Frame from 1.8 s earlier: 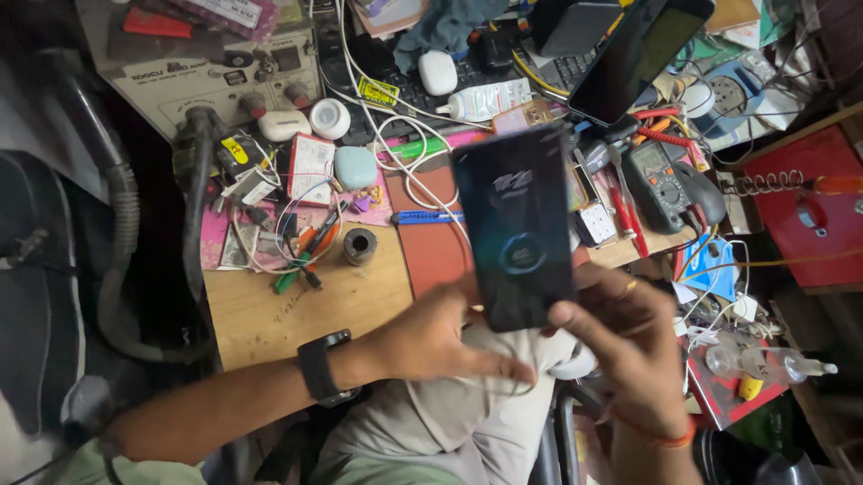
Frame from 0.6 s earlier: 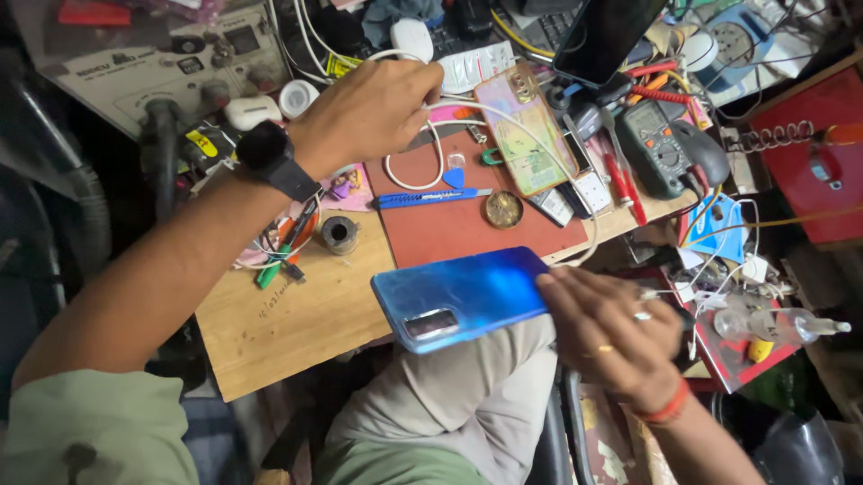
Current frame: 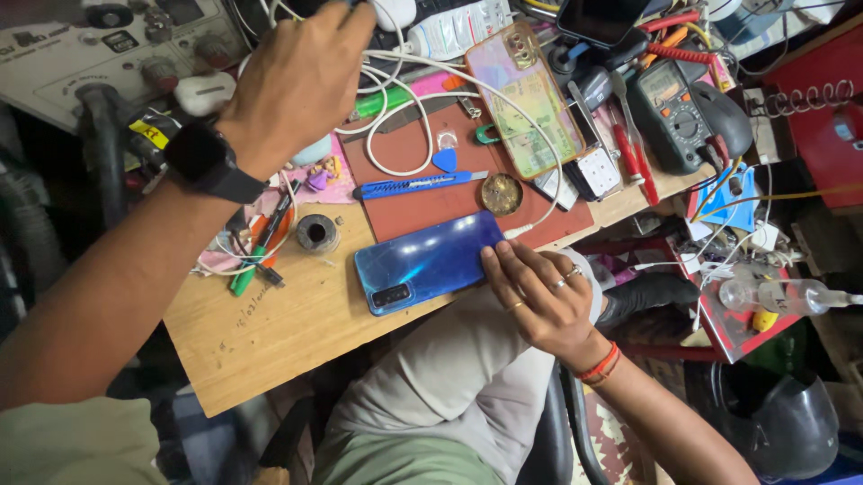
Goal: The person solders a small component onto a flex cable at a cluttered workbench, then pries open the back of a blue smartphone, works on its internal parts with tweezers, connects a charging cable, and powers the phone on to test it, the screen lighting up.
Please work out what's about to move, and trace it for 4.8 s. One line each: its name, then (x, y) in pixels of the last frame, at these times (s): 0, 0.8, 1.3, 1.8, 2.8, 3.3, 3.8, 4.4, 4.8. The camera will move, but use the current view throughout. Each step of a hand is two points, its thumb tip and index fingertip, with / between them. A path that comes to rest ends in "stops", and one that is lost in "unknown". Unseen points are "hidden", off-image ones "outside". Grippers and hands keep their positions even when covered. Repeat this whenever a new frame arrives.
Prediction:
blue smartphone: (430, 261) (425, 243) (435, 235) (439, 233) (451, 219) (454, 216) (457, 218) stops
white charging cable: (438, 67) (478, 85) (478, 85) (478, 85) (486, 87) (446, 116) (486, 94) stops
red screwdriver with white cap: (627, 150) (627, 150) (627, 150) (627, 150) (627, 150) (627, 150) (625, 149) (691, 237) (519, 284)
left hand: (352, 50)/(360, 19) (399, 175)/(403, 137) (472, 265)/(478, 189) (477, 264)/(478, 184) (486, 250)/(496, 182) (487, 253)/(505, 169) (484, 256)/(508, 170) (471, 268)/(489, 195) (468, 270)/(485, 198)
right hand: (502, 273)/(487, 250) (492, 279)/(489, 236) (484, 272)/(506, 235) (482, 275)/(505, 236) (547, 200)/(557, 176) (558, 226)/(561, 189) (627, 168)/(647, 162) (683, 240)/(693, 235) (523, 290)/(522, 242)

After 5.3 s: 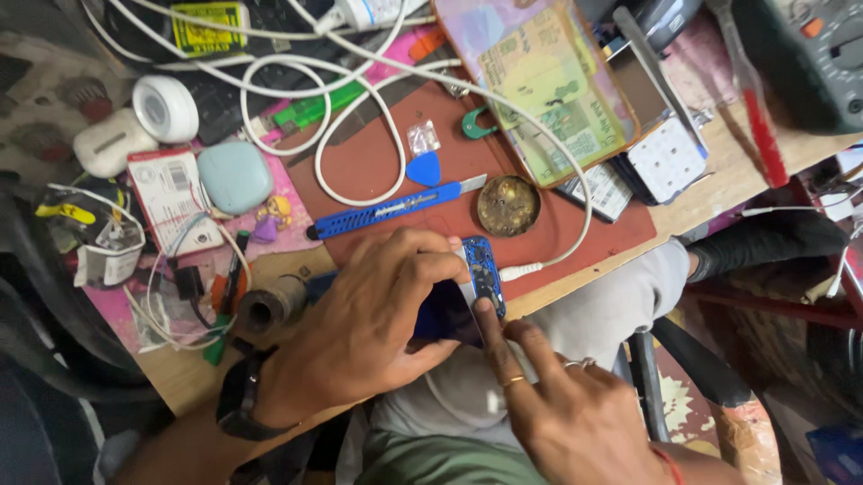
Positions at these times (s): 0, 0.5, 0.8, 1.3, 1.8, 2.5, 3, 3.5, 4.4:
white charging cable: (458, 85) (458, 85) (458, 85) (458, 85) (458, 85) (431, 63) (370, 125) (429, 109) (429, 109)
red screwdriver with white cap: (496, 399) (506, 395) (510, 410) (542, 433) (526, 397) (668, 195) (561, 283) (660, 208) (692, 160)
left hand: (454, 350)/(462, 270) (455, 344)/(466, 270) (458, 349)/(469, 273) (460, 342)/(466, 259) (464, 339)/(461, 262) (451, 340)/(452, 258) (454, 341)/(462, 257) stops
right hand: (527, 378)/(492, 302) (529, 383)/(495, 309) (530, 397)/(494, 317) (544, 409)/(514, 337) (547, 391)/(503, 320) (605, 182)/(634, 174) (560, 276)/(515, 218) (614, 195)/(709, 167) (626, 145)/(775, 131)

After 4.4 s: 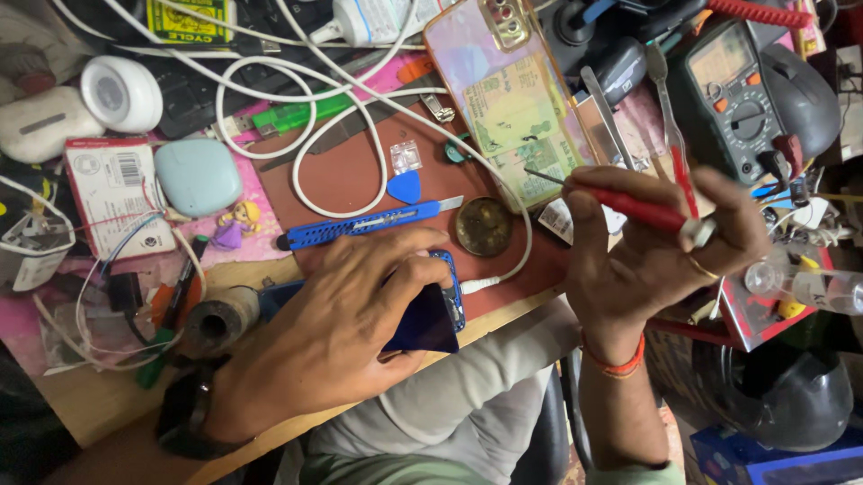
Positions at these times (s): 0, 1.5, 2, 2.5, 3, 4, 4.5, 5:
blue smartphone: (405, 313) (406, 314) (401, 322) (397, 327) (402, 328) (396, 332) (395, 334) (396, 343)
red screwdriver with white cap: (631, 206) (624, 299) (506, 337) (484, 342) (511, 317) (542, 350) (533, 354) (487, 399)
left hand: (427, 360)/(441, 277) (429, 362)/(440, 277) (431, 366)/(442, 277) (428, 369)/(435, 280) (427, 368)/(433, 291) (430, 374)/(433, 287) (430, 370)/(431, 293) (442, 387)/(426, 291)
right hand: (583, 188)/(698, 191) (576, 272)/(583, 263) (490, 341)/(492, 320) (471, 348)/(466, 321) (459, 339)/(468, 312) (512, 339)/(628, 324) (487, 348)/(571, 337) (474, 403)/(503, 387)

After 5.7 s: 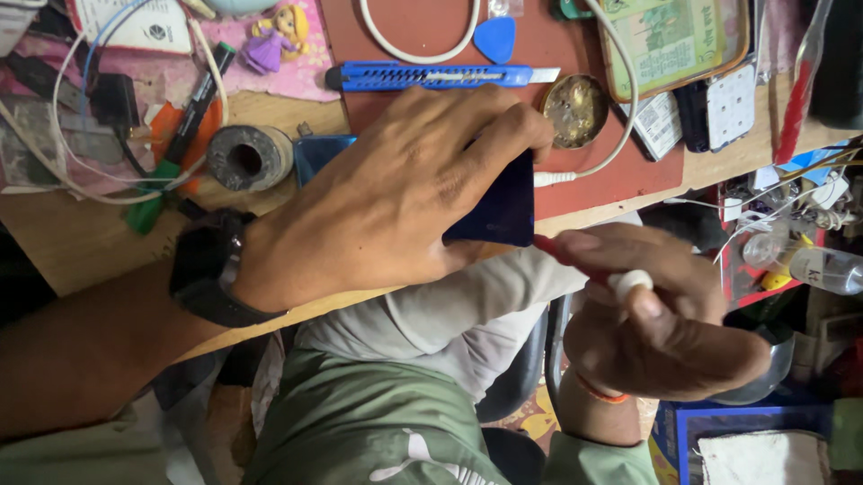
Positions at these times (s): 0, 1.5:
blue smartphone: (475, 202) (493, 167)
red screwdriver with white cap: (583, 261) outside
left hand: (518, 266)/(537, 133) (505, 222)/(549, 117)
right hand: (575, 283)/(681, 281) outside

